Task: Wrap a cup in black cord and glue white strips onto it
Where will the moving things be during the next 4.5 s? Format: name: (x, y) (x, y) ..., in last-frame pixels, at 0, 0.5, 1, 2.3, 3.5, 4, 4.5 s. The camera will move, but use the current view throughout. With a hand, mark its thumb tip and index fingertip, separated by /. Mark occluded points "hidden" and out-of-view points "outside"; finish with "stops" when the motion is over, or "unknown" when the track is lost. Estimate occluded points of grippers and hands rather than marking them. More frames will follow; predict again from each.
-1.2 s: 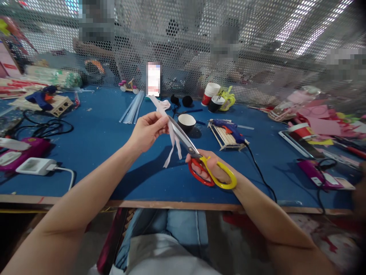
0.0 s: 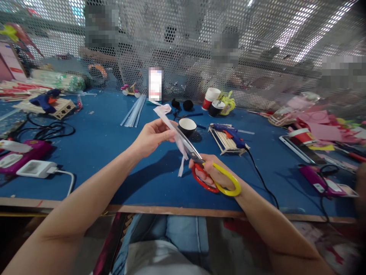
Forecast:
left hand: (177, 131)/(176, 126) (171, 124)/(168, 125) (173, 126)/(167, 130) (170, 122)/(167, 124) (173, 127)/(173, 121) (171, 122)/(168, 126) (173, 127)/(170, 130)
right hand: (202, 161)/(191, 167) (205, 162)/(191, 167) (217, 166)/(189, 164) (205, 160)/(191, 167) (201, 162)/(191, 168) (205, 166)/(188, 165) (200, 164)/(188, 165)

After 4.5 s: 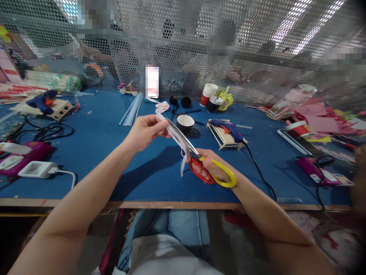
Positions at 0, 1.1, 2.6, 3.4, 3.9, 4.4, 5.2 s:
red and yellow scissors: (198, 157) (198, 157) (196, 154) (204, 153) (203, 162) (202, 160) (206, 162)
white strip: (174, 134) (175, 135) (178, 143) (156, 130) (141, 127) (149, 131) (167, 139)
white strip: hidden hidden hidden (165, 141) (153, 118) (155, 116) (161, 113)
left hand: (171, 124)/(168, 127) (173, 126)/(169, 129) (178, 135)/(175, 137) (152, 111)/(153, 111) (142, 96)/(143, 98) unknown
right hand: (198, 159)/(187, 161) (195, 154)/(188, 162) (197, 154)/(185, 158) (198, 162)/(201, 154) (207, 170)/(204, 161) (197, 162)/(198, 151) (178, 158)/(173, 146)

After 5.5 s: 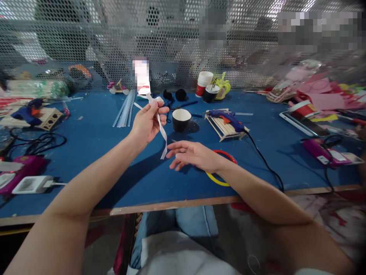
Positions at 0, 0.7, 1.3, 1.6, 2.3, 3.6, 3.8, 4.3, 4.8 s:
cup wrapped in black cord: (181, 120) (181, 120) (181, 120) (181, 120) (181, 120) (173, 130) stops
blue hot glue gun: (228, 118) (228, 118) (228, 118) (228, 118) (228, 118) (217, 113) (214, 115) (210, 128) (213, 128)
white strip: (162, 130) (172, 125) (170, 128) (153, 130) (165, 125) (163, 138) (161, 136) stops
left hand: (158, 99)/(163, 104) (152, 99)/(160, 102) (147, 105)/(144, 99) (186, 141)/(187, 136) (175, 129)/(169, 122) (172, 131)/(172, 130) (169, 128)/(170, 130) (169, 125)/(164, 131) (169, 126)/(163, 131)
right hand: (175, 155)/(169, 149) (186, 140)/(182, 145) (190, 137)/(190, 140) (188, 142)/(186, 145) (195, 157)/(193, 152) (215, 123)/(216, 127) (206, 128)/(208, 133) (203, 136)/(210, 141) (208, 139)/(206, 135)

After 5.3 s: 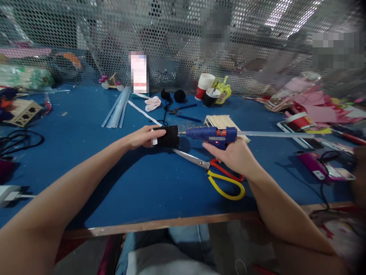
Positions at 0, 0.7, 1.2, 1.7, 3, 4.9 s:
cup wrapped in black cord: (168, 137) (167, 137) (168, 138) (167, 137) (168, 140) (177, 127)
blue hot glue gun: (214, 135) (215, 135) (213, 131) (212, 133) (211, 127) hidden
white strip: (155, 141) (154, 141) (154, 143) (154, 143) (155, 146) (166, 144)
left hand: (166, 132)/(161, 136) (166, 132)/(160, 136) (166, 134)/(165, 137) (166, 134)/(166, 136) (167, 139)/(169, 133) (172, 131)/(167, 136)
right hand: (209, 146)/(203, 144) (204, 145)/(217, 155) (202, 141)/(216, 156) (202, 144)/(214, 156) (202, 137)/(204, 146) (203, 134)/(203, 121)

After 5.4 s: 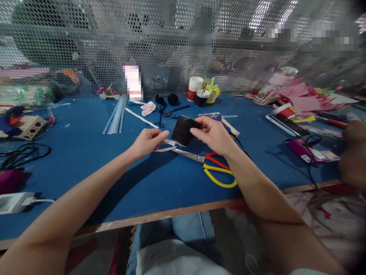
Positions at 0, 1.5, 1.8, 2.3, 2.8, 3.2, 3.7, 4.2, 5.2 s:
cup wrapped in black cord: (185, 131) (180, 142) (181, 145) (179, 145) (178, 144) (176, 145) (177, 147) (177, 148) (178, 151)
white strip: (168, 143) (169, 128) (172, 134) (176, 132) (177, 137) (178, 138) (177, 138) (177, 140) (177, 142)
left hand: (170, 132)/(162, 143) (166, 128)/(164, 127) (168, 132)/(167, 132) (172, 132)/(170, 132) (174, 136)/(172, 137) (174, 137)/(172, 138) (173, 137)/(170, 139) (173, 138)/(170, 140) (174, 141)/(174, 137)
right hand: (190, 130)/(190, 127) (188, 136)/(189, 136) (188, 139)/(187, 138) (187, 140)/(185, 137) (186, 141)/(185, 138) (184, 143)/(184, 139) (181, 142)/(183, 141) (181, 142)/(183, 144) (181, 144)/(181, 146)

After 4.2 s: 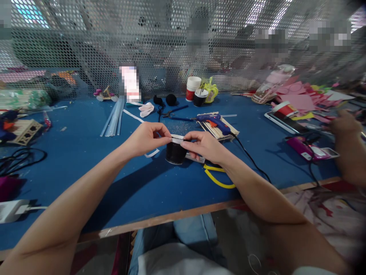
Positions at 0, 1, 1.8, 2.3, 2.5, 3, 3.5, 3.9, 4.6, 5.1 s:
cup wrapped in black cord: (176, 150) (177, 153) (177, 154) (177, 156) (177, 156) (178, 158) (178, 160) (178, 159) (179, 162) (177, 157)
white strip: (176, 141) (176, 144) (176, 147) (177, 148) (177, 148) (177, 147) (166, 144) (178, 147) (180, 150) (176, 143)
left hand: (172, 140)/(169, 142) (173, 143)/(173, 138) (172, 147)/(170, 148) (174, 150)/(171, 150) (174, 149)/(171, 150) (174, 149)/(171, 150) (180, 150)/(172, 152) (175, 148)/(171, 151) (177, 151)/(174, 153) (172, 137)/(166, 136)

